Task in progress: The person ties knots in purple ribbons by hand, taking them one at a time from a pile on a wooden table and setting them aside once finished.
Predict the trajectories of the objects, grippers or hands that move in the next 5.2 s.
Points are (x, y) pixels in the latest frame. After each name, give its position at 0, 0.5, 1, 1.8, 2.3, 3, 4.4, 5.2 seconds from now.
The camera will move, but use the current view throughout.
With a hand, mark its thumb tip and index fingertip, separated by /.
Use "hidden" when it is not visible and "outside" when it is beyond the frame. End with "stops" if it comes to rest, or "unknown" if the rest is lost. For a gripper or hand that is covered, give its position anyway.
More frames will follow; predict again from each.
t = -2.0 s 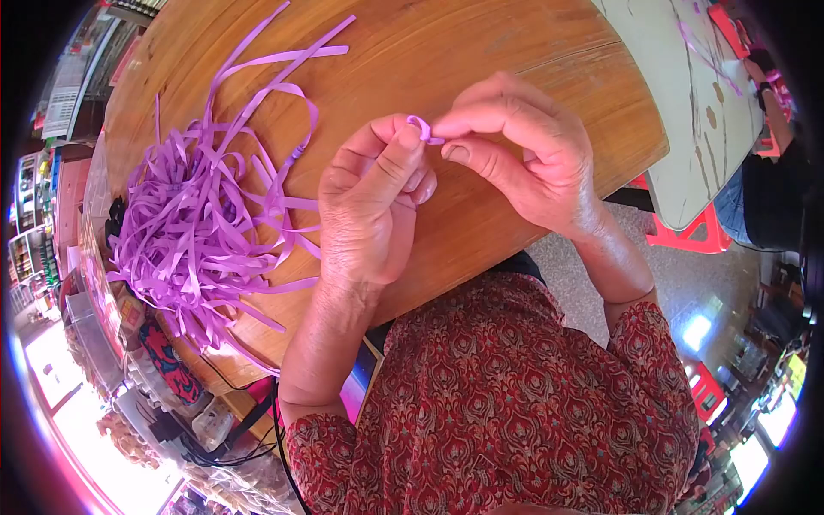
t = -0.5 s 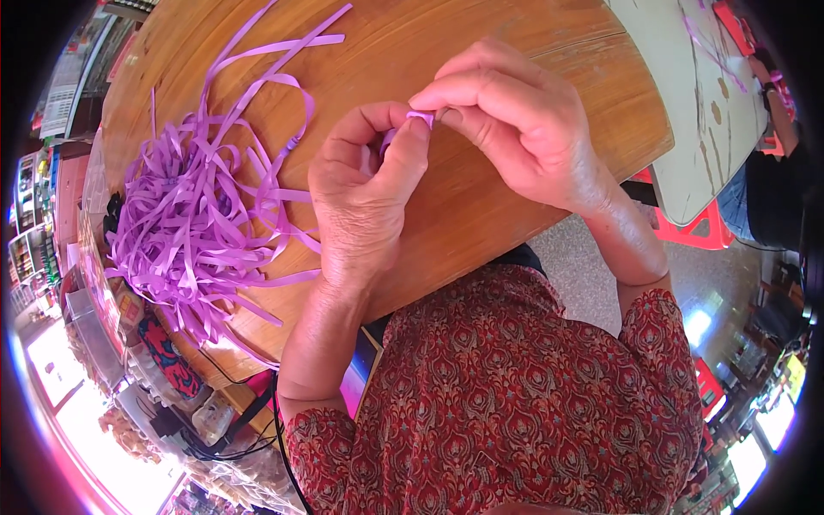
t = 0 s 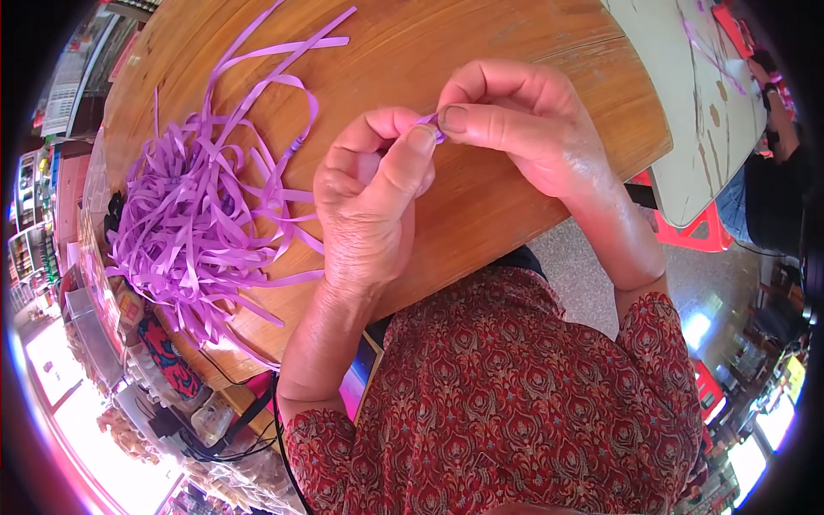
purple ribbon with clasp: (433, 125) (423, 105) (444, 121) (480, 126) (424, 137) (451, 111) (438, 118) (444, 129)
left hand: (419, 131)/(415, 121) (398, 121)/(415, 113) (421, 132)/(421, 127) (449, 138)/(438, 115) (446, 142)/(447, 120) (435, 142)/(434, 132) (436, 130)/(431, 130) (432, 140)/(426, 130)
right hand: (453, 116)/(445, 117) (444, 122)/(437, 108) (473, 120)/(448, 73) (539, 153)/(490, 150) (469, 138)/(433, 95) (473, 147)/(462, 91) (466, 128)/(462, 95) (470, 119)/(460, 94)

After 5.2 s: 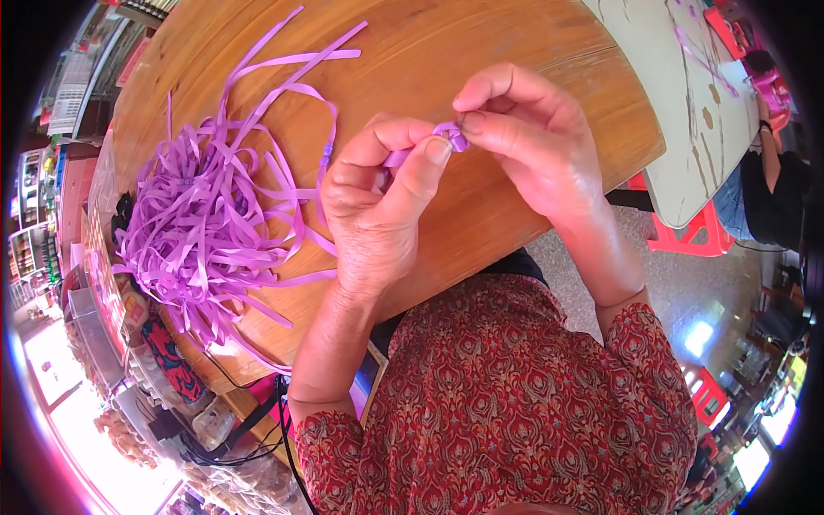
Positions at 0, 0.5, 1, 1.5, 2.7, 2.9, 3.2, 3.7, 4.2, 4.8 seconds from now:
purple ribbon with clasp: (449, 134) (446, 145) (464, 137) (467, 147) (457, 156) (455, 154) (451, 151) (456, 137) (457, 129) (356, 177)
left hand: (439, 145)/(433, 135) (424, 152)/(428, 141) (458, 160)/(449, 140) (444, 169)/(437, 172) (424, 170)/(412, 165) (430, 168)/(417, 165) (419, 161)/(409, 161) (420, 151)/(407, 141) (422, 165)/(408, 154) (331, 207)/(331, 182)
right hand: (473, 125)/(464, 102) (469, 154)/(456, 132) (488, 128)/(485, 120) (499, 131)/(494, 125) (524, 146)/(521, 102) (491, 165)/(478, 119) (508, 147)/(505, 131) (485, 172)/(476, 115) (713, 64)/(704, 44) (449, 190)/(408, 123)

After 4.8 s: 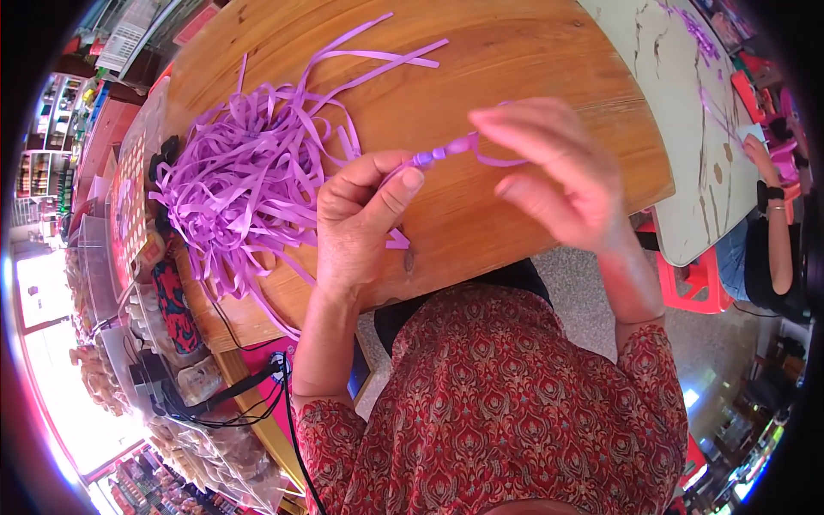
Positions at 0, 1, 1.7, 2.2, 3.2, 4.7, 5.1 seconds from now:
purple ribbon with clasp: (431, 156) (462, 153) (480, 142) (420, 188) (452, 176) (453, 201) (448, 204)
left hand: (405, 175)/(409, 155) (340, 193)/(335, 180) (194, 240)/(195, 233) (173, 255)/(181, 244) (393, 201)/(371, 147) (438, 193)/(434, 175) (438, 191)/(429, 172)
right hand: (505, 179)/(491, 118) (586, 129)/(580, 118) (686, 141)/(686, 127) (670, 139)/(669, 125) (541, 180)/(536, 163) (473, 189)/(453, 157) (477, 184)/(468, 138)

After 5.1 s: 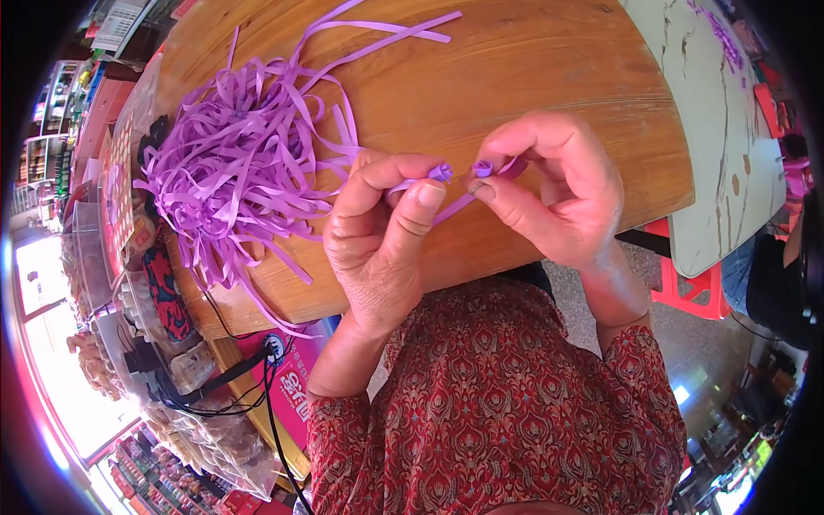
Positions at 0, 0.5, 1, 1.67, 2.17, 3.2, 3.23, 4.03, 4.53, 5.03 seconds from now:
purple ribbon with clasp: (453, 206) (460, 188) (461, 194) (460, 195) (466, 193) (476, 221) (477, 222) (472, 220) (487, 228) (487, 222)
left hand: (442, 189)/(432, 167) (461, 202)/(445, 178) (460, 207)/(444, 183) (458, 207)/(446, 187) (468, 205)/(453, 187) (475, 234)/(463, 219) (475, 236)/(463, 221) (473, 233)/(459, 215) (491, 243)/(476, 229) (486, 239)/(469, 212)
right hand: (488, 183)/(482, 131) (487, 189)/(476, 168) (481, 201)/(474, 176) (475, 206)/(468, 179) (479, 205)/(473, 175) (496, 230)/(490, 199) (496, 229)/(489, 200) (494, 230)/(483, 207) (499, 236)/(497, 214) (507, 228)/(499, 184)

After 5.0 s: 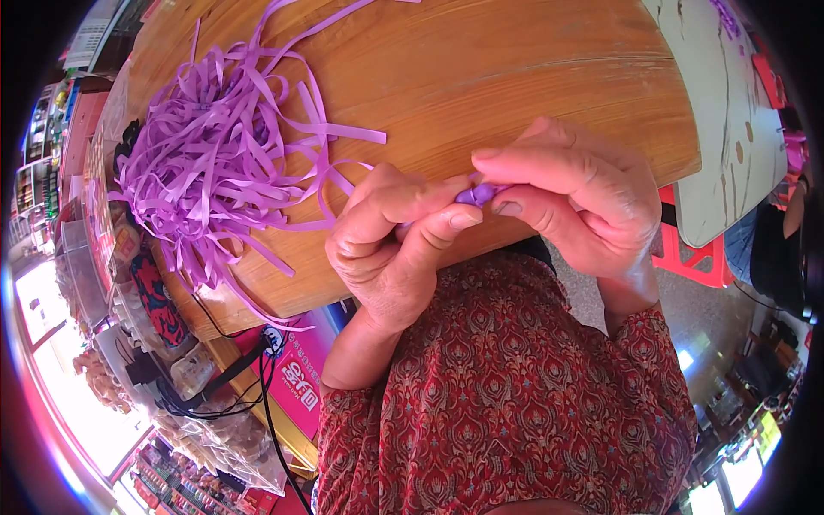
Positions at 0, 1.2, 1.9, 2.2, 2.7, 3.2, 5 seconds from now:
purple ribbon with clasp: (476, 196) (505, 234) (485, 178) (487, 178) (478, 184) (496, 205) (508, 274)
left hand: (476, 215)/(454, 185) (512, 247)/(503, 224) (466, 192)/(454, 179) (468, 199)/(462, 172) (468, 194)/(476, 178) (489, 221)/(487, 198) (486, 286)/(491, 265)
right hand: (500, 202)/(487, 150) (513, 225)/(516, 235) (487, 206)/(475, 154) (502, 196)/(496, 155) (503, 204)/(492, 160) (515, 222)/(499, 171) (519, 301)/(523, 276)

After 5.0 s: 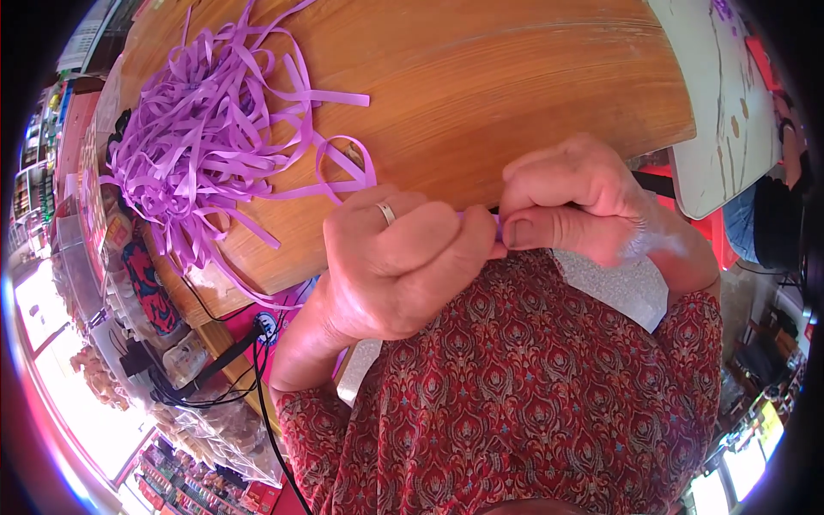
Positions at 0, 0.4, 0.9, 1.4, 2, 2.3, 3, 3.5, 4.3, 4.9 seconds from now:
purple ribbon with clasp: (497, 227) (382, 171) (472, 188) (478, 182) (505, 242) (493, 227) (496, 170) (497, 156) (565, 98) (730, 68)
left hand: (475, 243)/(477, 215) (478, 262)/(488, 240) (480, 216)/(463, 188) (482, 202)/(474, 171) (477, 250)/(485, 231) (464, 240)/(472, 221) (490, 194)/(488, 177) (472, 155)/(500, 164) (423, 143)/(419, 111) (473, 107)/(465, 74)
right hand: (510, 254)/(514, 230) (503, 251)/(517, 266) (512, 173)/(490, 208) (498, 202)/(489, 145) (522, 260)/(525, 234) (501, 229)/(509, 241) (522, 155)/(509, 197) (518, 165)/(506, 130) (641, 91)/(617, 81) unknown

